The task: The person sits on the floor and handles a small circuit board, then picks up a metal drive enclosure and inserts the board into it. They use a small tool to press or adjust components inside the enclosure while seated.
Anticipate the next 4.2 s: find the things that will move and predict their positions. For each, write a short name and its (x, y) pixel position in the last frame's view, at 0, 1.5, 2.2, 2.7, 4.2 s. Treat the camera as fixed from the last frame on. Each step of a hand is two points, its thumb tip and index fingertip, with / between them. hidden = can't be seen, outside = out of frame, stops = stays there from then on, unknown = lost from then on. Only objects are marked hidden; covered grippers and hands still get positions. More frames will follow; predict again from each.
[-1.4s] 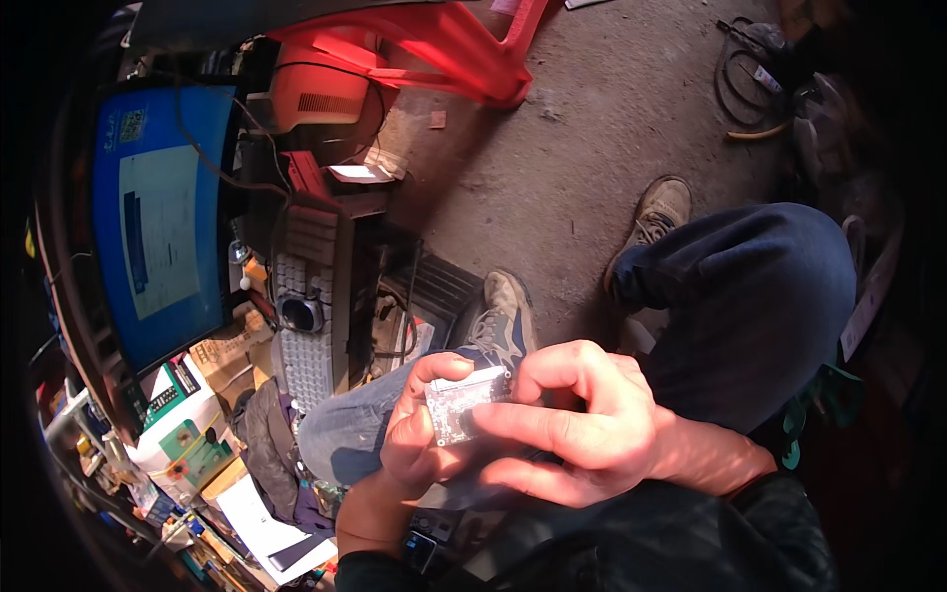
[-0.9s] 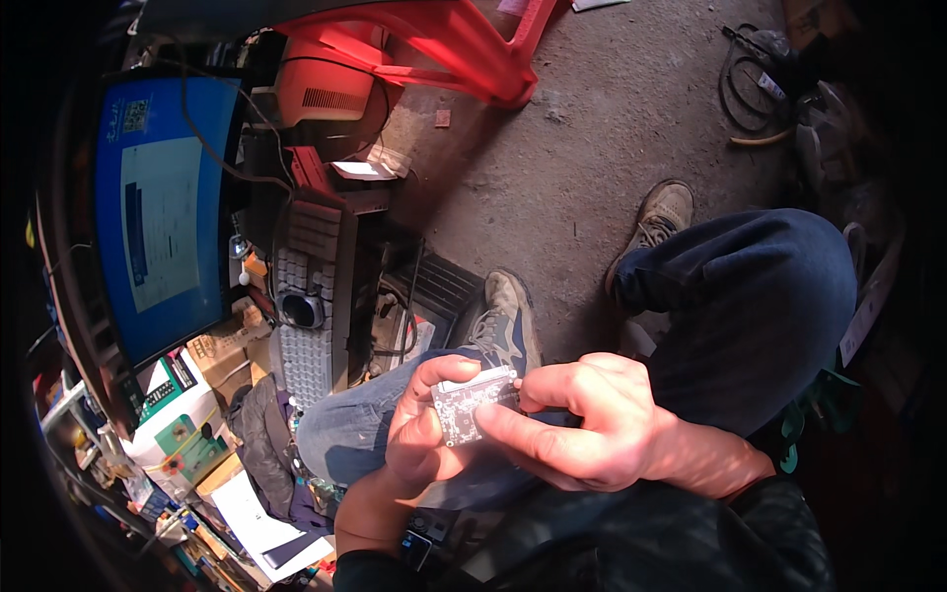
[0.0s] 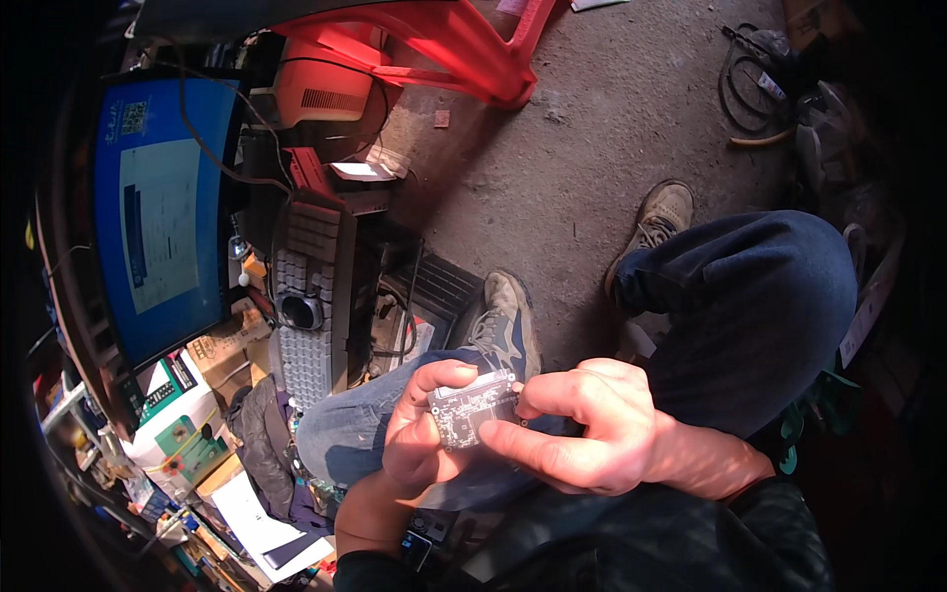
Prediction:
left hand: (414, 432)/(461, 364) (392, 421)/(457, 367) (397, 417)/(457, 361) stops
right hand: (516, 440)/(492, 427) (530, 385)/(506, 367) stops

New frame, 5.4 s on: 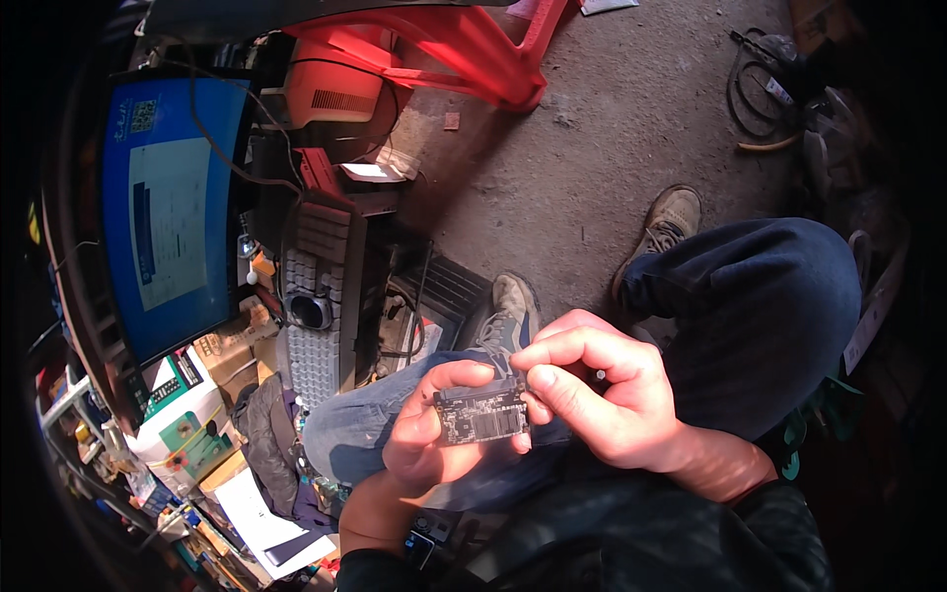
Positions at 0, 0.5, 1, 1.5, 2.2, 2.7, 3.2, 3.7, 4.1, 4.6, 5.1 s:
small black circuit board: (481, 410) (493, 374) (496, 382) (497, 380) (648, 380) (689, 356) (659, 354) (634, 343) (609, 341) hidden hidden
left hand: (420, 424)/(480, 367) (495, 411)/(465, 345) (507, 426)/(464, 343) (502, 430)/(452, 340) (534, 504)/(492, 263) unknown
right hand: (540, 383)/(519, 366) (532, 393)/(516, 367) (539, 367)/(520, 349) (540, 382)/(521, 344) (647, 445)/(654, 313) (722, 385)/(688, 297) (689, 380)/(651, 300) (660, 364)/(634, 296) (644, 354)/(607, 284) unknown

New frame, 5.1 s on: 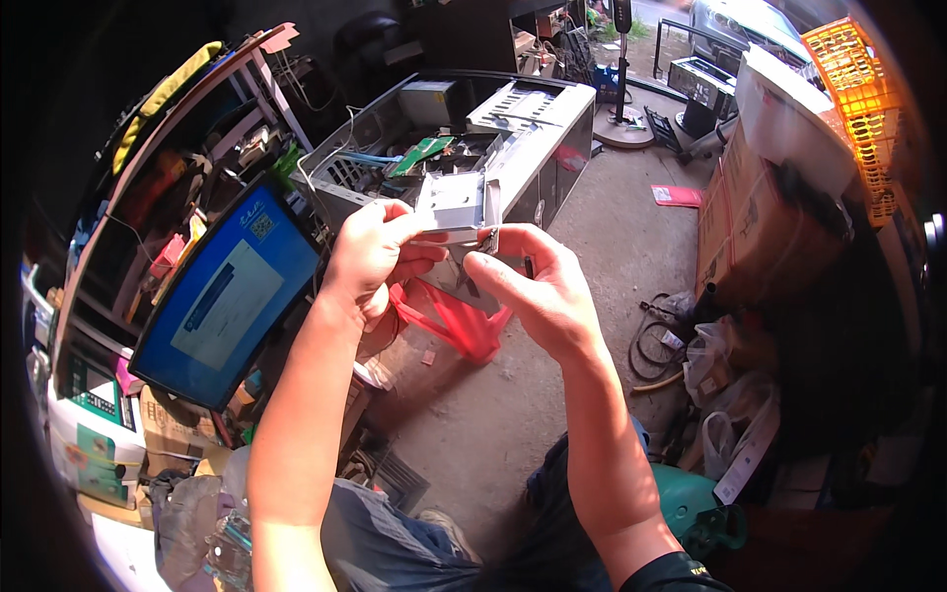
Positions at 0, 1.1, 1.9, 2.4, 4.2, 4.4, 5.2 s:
small black circuit board: (485, 249) (493, 220) (530, 221) (515, 385) (464, 480) (455, 482) (459, 491)
metal drive enclosure tray: (451, 204) (436, 187) (402, 272) (443, 440) (473, 492) stops
metal drive enclosure lid: (487, 212) (463, 215) (458, 207) (458, 207) hidden hidden hidden
small black screwdriver: hidden hidden hidden (549, 390) (499, 473) (499, 468) (498, 453)
left hand: (426, 216)/(420, 219) (409, 201)/(401, 200) (364, 293)/(356, 291) (412, 466)/(403, 450) (444, 510)/(442, 494) stops
right hand: (471, 264)/(480, 241) (472, 236)/(490, 233) (515, 221)/(525, 220) (497, 398)/(502, 374) (479, 486)/(472, 472) (471, 488)/(466, 472) (466, 497)/(463, 480)

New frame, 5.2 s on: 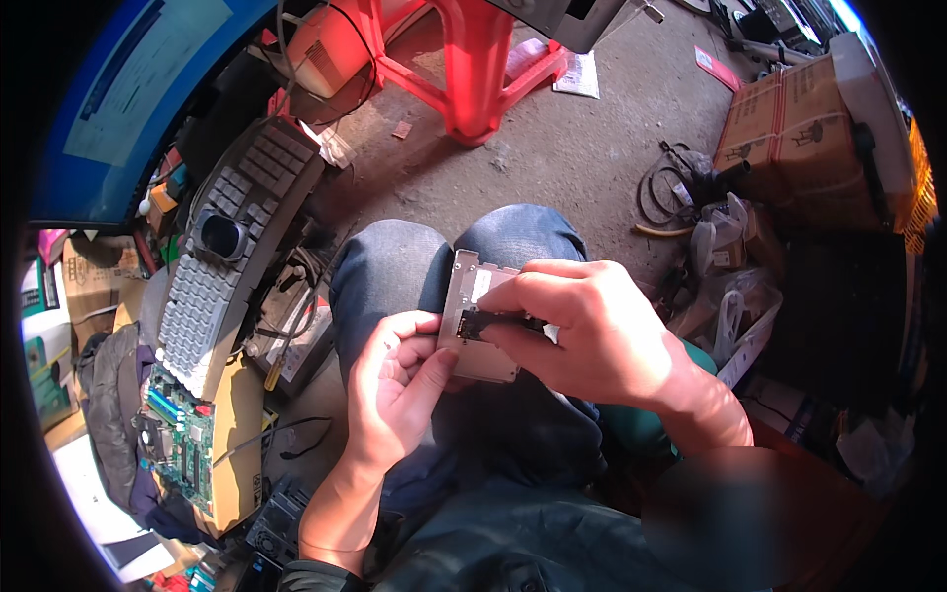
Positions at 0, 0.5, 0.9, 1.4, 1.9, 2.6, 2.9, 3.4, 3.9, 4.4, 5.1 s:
small black circuit board: (493, 324) (503, 284) (502, 285) (513, 293) (524, 326) (523, 333) (523, 331) stops
metal drive enclosure tray: (482, 318) (488, 318) (492, 319) (504, 329) (523, 361) (527, 368) (529, 368) (529, 366) (523, 359) stops
small black screwdriver: (569, 263) (567, 247) (555, 247) (549, 264) hidden hidden hidden hidden hidden hidden hidden
left hand: (450, 348)/(438, 320) (450, 350)/(439, 321) (454, 352)/(443, 321) (466, 361)/(458, 332) (506, 375)/(494, 314) (518, 369)/(518, 308) (519, 367)/(519, 306) (520, 366)/(516, 310) (505, 341)/(504, 316) (508, 335)/(503, 303) (507, 329)/(504, 298)
right hand: (505, 335)/(502, 304) (511, 275)/(518, 248) (506, 271)/(510, 254) (525, 281)/(531, 260) (528, 314)/(528, 296) (529, 315)/(532, 302) (528, 314)/(533, 304) (528, 315)/(531, 303) (607, 290)/(596, 279) (549, 360)/(557, 320) (545, 357)/(549, 330)

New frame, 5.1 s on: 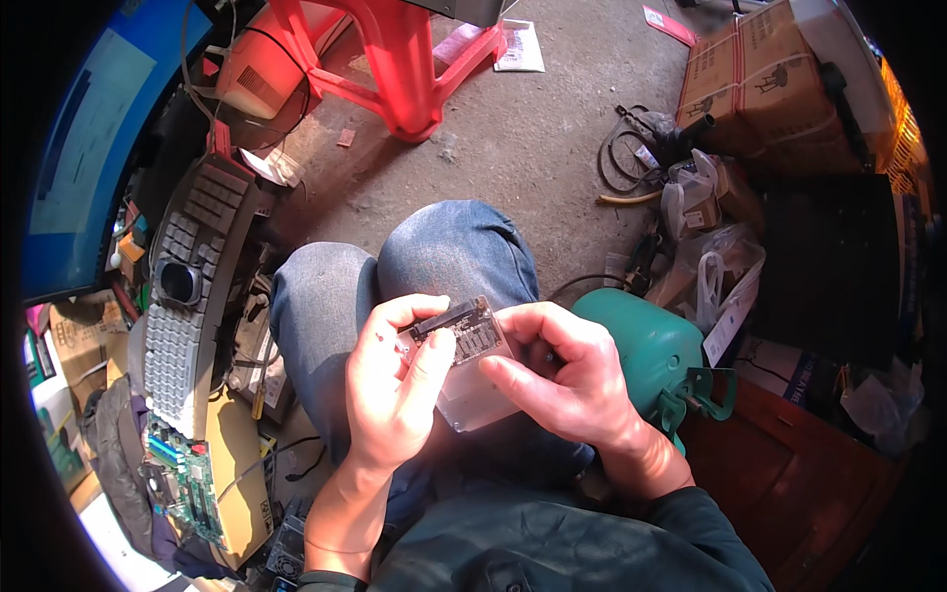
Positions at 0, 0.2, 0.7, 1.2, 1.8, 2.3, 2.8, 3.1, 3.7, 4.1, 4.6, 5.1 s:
small black screwdriver: hidden hidden hidden (596, 410) (544, 409) (530, 401) (529, 399) (526, 397) (560, 418) (526, 397) (542, 359) (524, 365)
left hand: (443, 339)/(439, 305) (447, 342)/(439, 305) (448, 337)/(441, 308) (449, 334)/(442, 308) (446, 327)/(440, 301) (446, 327)/(440, 301) (448, 326)/(441, 300) (448, 326)/(441, 300) (450, 327)/(443, 300) stops
right hand: (493, 361)/(494, 331) (494, 362)/(495, 329) (574, 358)/(575, 333) (617, 469)/(602, 388) (535, 423)/(555, 409) (529, 413)/(547, 404) (526, 408)/(545, 397) (527, 405)/(543, 397) (544, 395)/(537, 381) (532, 384)/(514, 369) (542, 340)/(524, 325) (534, 352)/(511, 319)

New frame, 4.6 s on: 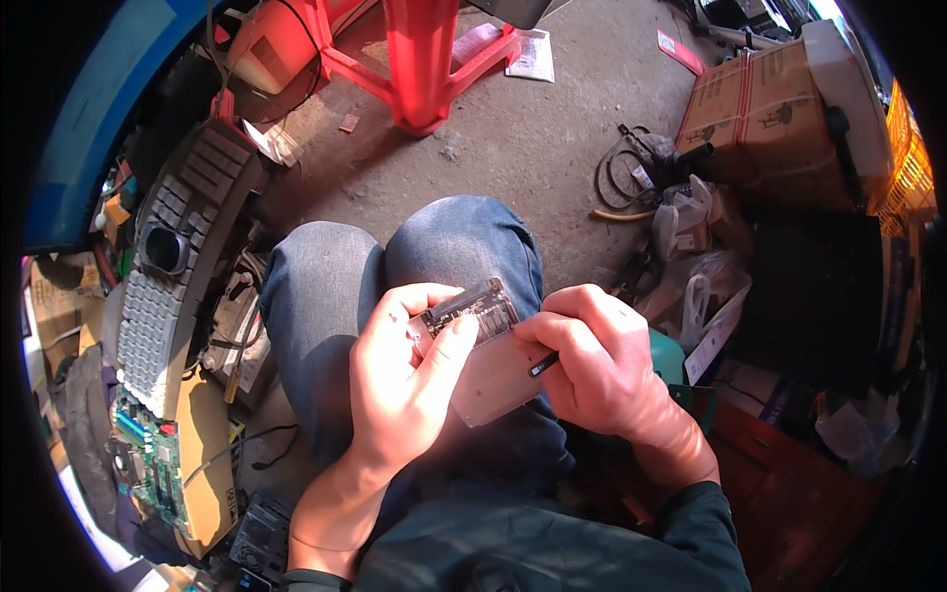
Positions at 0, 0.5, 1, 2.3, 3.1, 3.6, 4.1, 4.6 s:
small black screwdriver: (545, 363) (527, 367) (639, 346) (584, 354) (578, 354) (582, 354) (572, 394) (547, 433)
right hand: (544, 344)/(531, 327) (537, 355)/(519, 320) (596, 340)/(590, 324) (554, 348)/(556, 324) (546, 346)/(545, 329) (555, 344)/(552, 331) (553, 377)/(537, 348) (524, 412)/(509, 392)

